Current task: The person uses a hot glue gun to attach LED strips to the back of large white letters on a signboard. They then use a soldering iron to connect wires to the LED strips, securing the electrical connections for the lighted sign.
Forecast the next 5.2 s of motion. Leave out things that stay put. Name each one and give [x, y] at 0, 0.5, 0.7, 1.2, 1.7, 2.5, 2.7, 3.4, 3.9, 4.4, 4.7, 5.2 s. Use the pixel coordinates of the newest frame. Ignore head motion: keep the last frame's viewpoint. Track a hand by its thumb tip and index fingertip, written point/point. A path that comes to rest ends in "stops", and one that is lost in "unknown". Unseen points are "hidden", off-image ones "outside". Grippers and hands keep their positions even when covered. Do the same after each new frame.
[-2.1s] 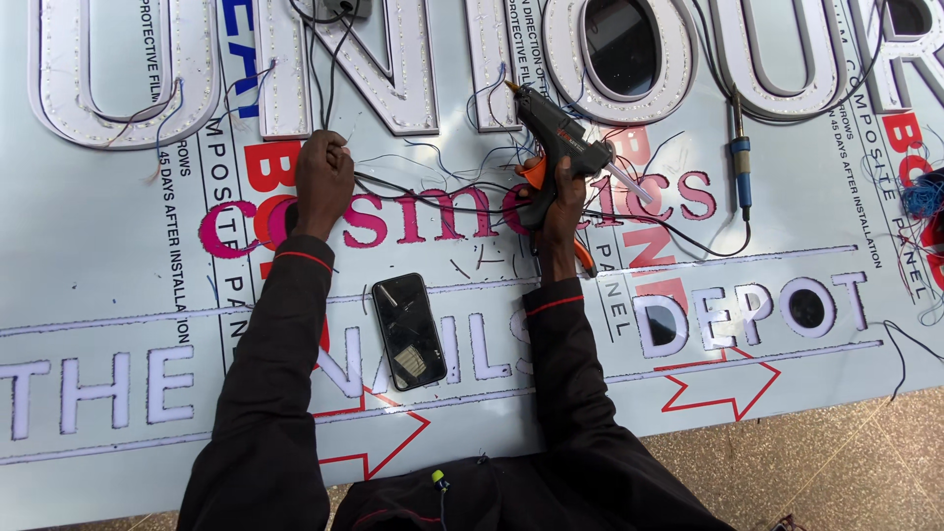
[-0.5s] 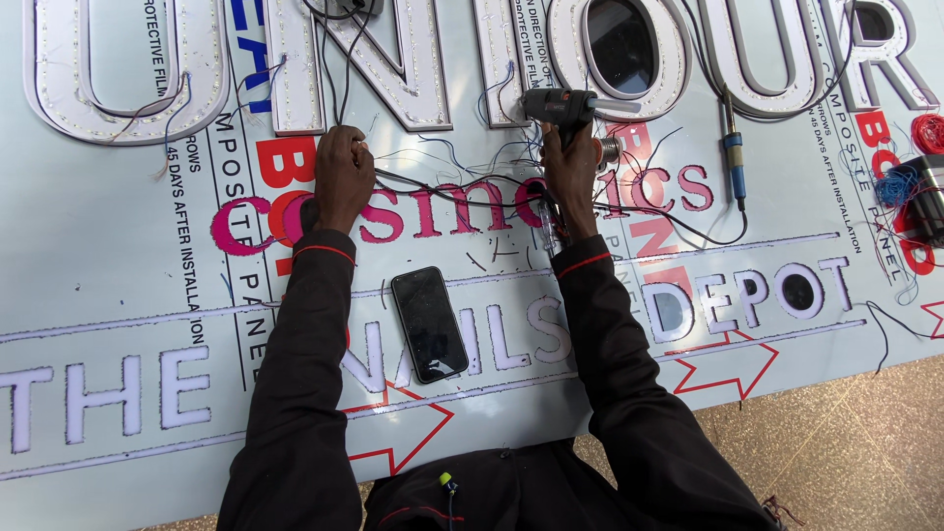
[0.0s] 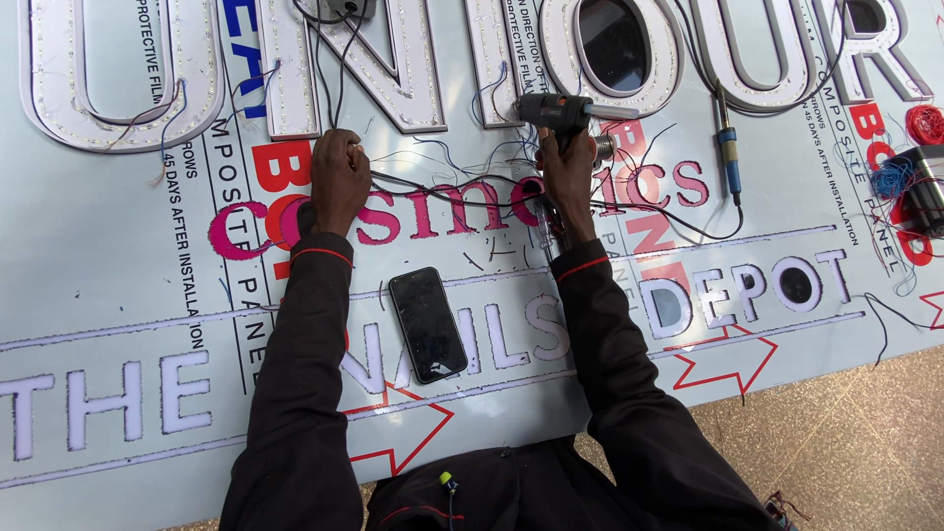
black hot glue gun with orange trigger: [555, 114] [557, 125] [557, 128] [568, 144] [556, 151] [588, 169] [608, 172] [541, 158] [477, 70] [460, 76] [468, 83] [468, 83]
short piece of solder wire: [361, 142] [364, 141] [365, 140] hidden hidden hidden hidden hidden hidden hidden [379, 125] [484, 199]
left hand: [359, 139]/[363, 131] [360, 140]/[364, 131] [360, 139]/[364, 131] [363, 140]/[366, 134] [362, 133]/[363, 136] [358, 133]/[368, 136] [362, 139]/[370, 137] [381, 141]/[381, 125] [368, 114]/[374, 116] [361, 108]/[367, 106] [380, 120]/[391, 116] [481, 194]/[494, 196]
right hand: [541, 127]/[549, 121] [547, 137]/[553, 133] [551, 136]/[556, 131] [563, 158]/[564, 147] [553, 160]/[558, 147] [607, 189]/[592, 176] [630, 197]/[603, 182] [536, 204]/[550, 169] [491, 101]/[489, 47] [496, 121]/[466, 78] [500, 173]/[487, 151] [490, 207]/[491, 197]

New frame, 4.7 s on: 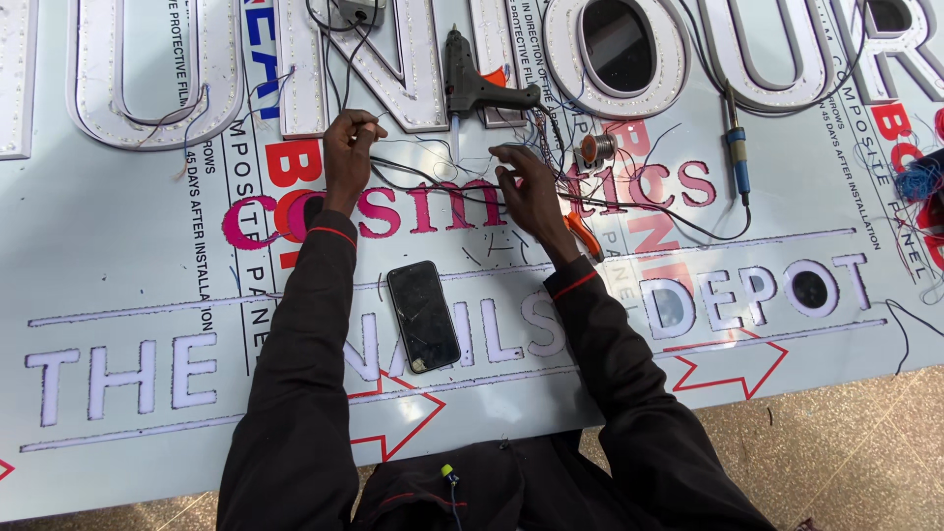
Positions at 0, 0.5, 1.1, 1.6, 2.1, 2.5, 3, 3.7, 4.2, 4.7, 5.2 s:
blue-handled soldering iron: [737, 146] [737, 146] [737, 146] [737, 146] [737, 146] [737, 146] [737, 146] [737, 146] [737, 146] [783, 150] [782, 156]
short piece of solder wire: [378, 121] [477, 192] [530, 222] [674, 211] [704, 208] [640, 201] [446, 235] [534, 195] [676, 175] [670, 177] [670, 160]
left hand: [378, 117]/[388, 112] [474, 187]/[486, 189] [528, 211]/[536, 211] [666, 206]/[669, 207] [705, 197]/[705, 200] [635, 194]/[635, 199] [454, 224]/[450, 227] [526, 196]/[531, 197] [686, 178]/[674, 178] [670, 177]/[670, 179] [672, 160]/[669, 157]
right hand: [496, 169]/[483, 147] [482, 200]/[483, 190] [528, 239]/[537, 232] [668, 231]/[676, 228] [700, 224]/[704, 219] [654, 223]/[651, 206] [541, 264]/[534, 258] [621, 208]/[614, 194] [735, 158]/[775, 128] [789, 189]/[768, 171] [817, 187]/[806, 153]

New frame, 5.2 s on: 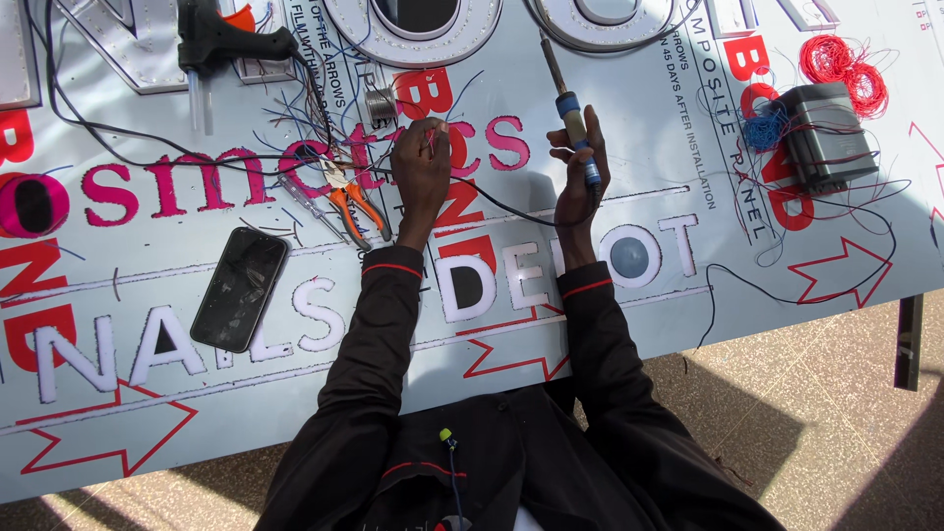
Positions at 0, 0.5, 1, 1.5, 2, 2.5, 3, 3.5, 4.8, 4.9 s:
blue-handled soldering iron: [571, 115] [531, 152] [529, 160] [529, 160] [528, 160] [525, 160] [545, 144] [561, 138] [578, 136] [576, 136]
short piece of solder wire: [447, 125] [445, 122] [444, 124] [443, 125] [444, 124] [442, 124] [452, 132] [455, 128] [471, 134] [471, 133]
left hand: [447, 125]/[447, 121] [437, 125]/[442, 121] [435, 123]/[439, 119] [436, 123]/[440, 120] [437, 123]/[442, 121] [435, 119]/[435, 120] [457, 132]/[454, 122] [453, 129]/[454, 124] [471, 136]/[479, 130] [473, 137]/[481, 132]
right hand: [591, 154]/[590, 111] [562, 166]/[542, 144] [555, 170]/[536, 153] [556, 168]/[536, 154] [557, 169]/[536, 153] [545, 168]/[530, 154] [570, 159]/[555, 138] [588, 156]/[572, 134] [606, 153]/[591, 133] [605, 153]/[589, 134]

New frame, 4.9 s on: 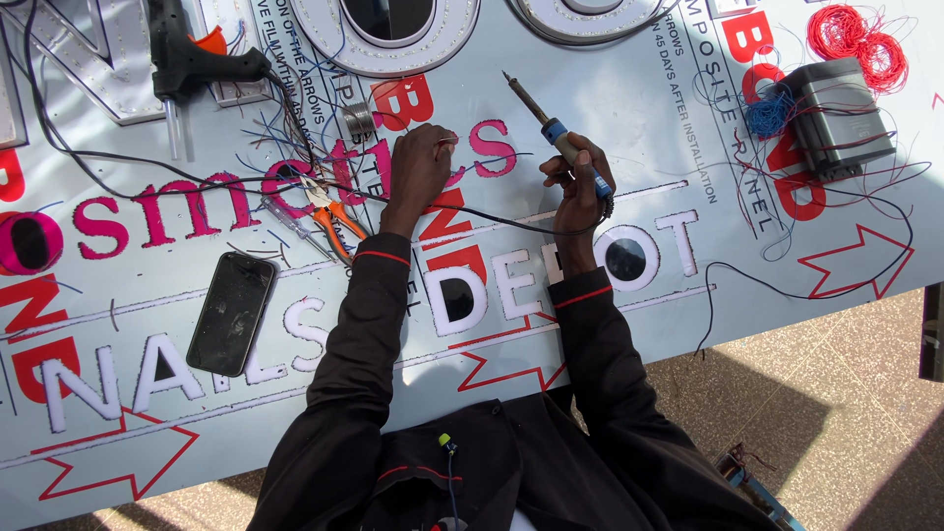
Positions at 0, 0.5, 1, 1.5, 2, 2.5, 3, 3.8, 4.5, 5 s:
blue-handled soldering iron: [559, 139] [568, 137] [573, 134] [562, 135] [557, 137] [554, 137] [553, 129] [455, 117] [484, 77] [407, 28]
short piece of solder wire: [453, 140] [454, 138] [451, 122] hidden hidden hidden [403, 88] [428, 169] [300, 113] [269, 42]
small spool of silver solder: [358, 121] [358, 121] [358, 121] hidden hidden hidden [384, 188] stops
left hand: [454, 144]/[463, 139] [452, 144]/[459, 141] [467, 129]/[459, 133] [389, 66]/[385, 51] [320, 14]/[327, 11] [386, 95]/[381, 95] [393, 97]/[421, 92] [437, 176]/[442, 141] [298, 112]/[299, 129] [267, 50]/[271, 62]
right hand: [589, 156]/[573, 136] [595, 153]/[580, 133] [596, 153]/[582, 137] [586, 154]/[573, 137] [582, 152]/[570, 136] [580, 152]/[569, 135] [567, 155]/[559, 133] [448, 165]/[445, 173] [496, 136]/[490, 99] [422, 70]/[419, 37]

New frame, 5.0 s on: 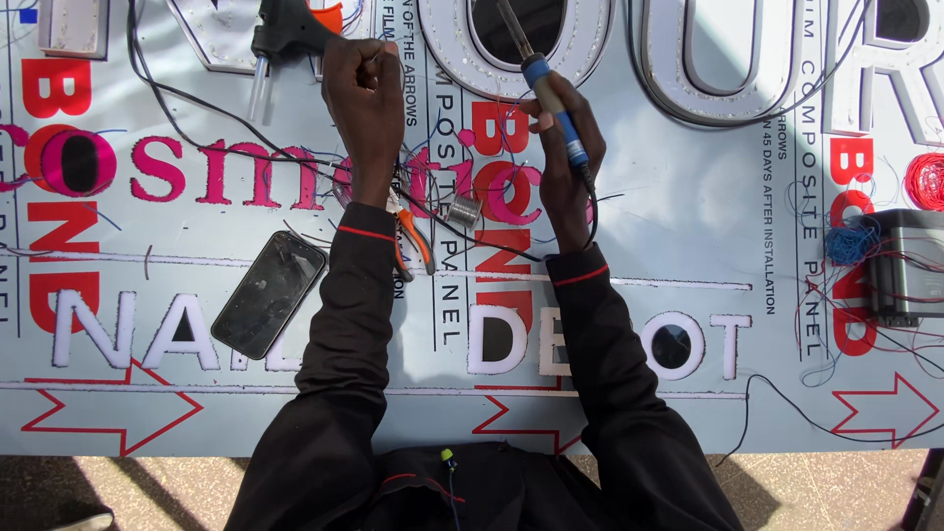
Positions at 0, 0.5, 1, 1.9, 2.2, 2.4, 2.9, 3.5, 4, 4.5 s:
blue-handled soldering iron: [541, 81] [503, 18] [504, 51] [508, 27] [509, 40] [504, 49] [497, 52] [518, 9] stops
short piece of solder wire: [394, 49] [407, 35] [419, 22] [426, 2] [424, 10] [418, 18] [416, 20] [475, 27] [487, 42] [489, 47]
right hand: [544, 127]/[548, 91] [512, 25]/[515, 3] [515, 53]/[511, 45] [519, 39]/[518, 26] [516, 45]/[518, 40] [514, 49]/[514, 48] [504, 52]/[504, 52] [498, 42]/[505, 16] [493, 43]/[502, 32] [498, 42]/[508, 36]

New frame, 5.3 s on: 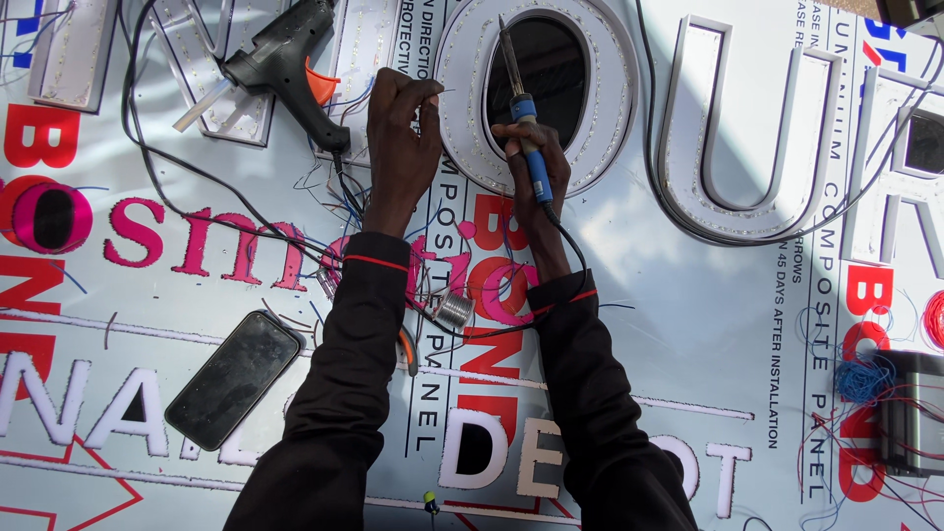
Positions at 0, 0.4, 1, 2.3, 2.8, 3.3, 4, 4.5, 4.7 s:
blue-handled soldering iron: [525, 118] [518, 130] [513, 137] [505, 142] [506, 142] [502, 146] stops
short piece of solder wire: [447, 90] [431, 104] [421, 85] [433, 95] stops
left hand: [430, 101]/[442, 91] [420, 112]/[430, 103] [411, 83]/[408, 88] [431, 84]/[431, 88] stops
right hand: [511, 151]/[513, 134] [522, 149]/[526, 113] [513, 148]/[518, 128] [506, 149]/[512, 136] [505, 148]/[510, 135] [501, 155]/[502, 144] [489, 169]/[495, 162] [492, 165]/[496, 158] [495, 162]/[497, 158]

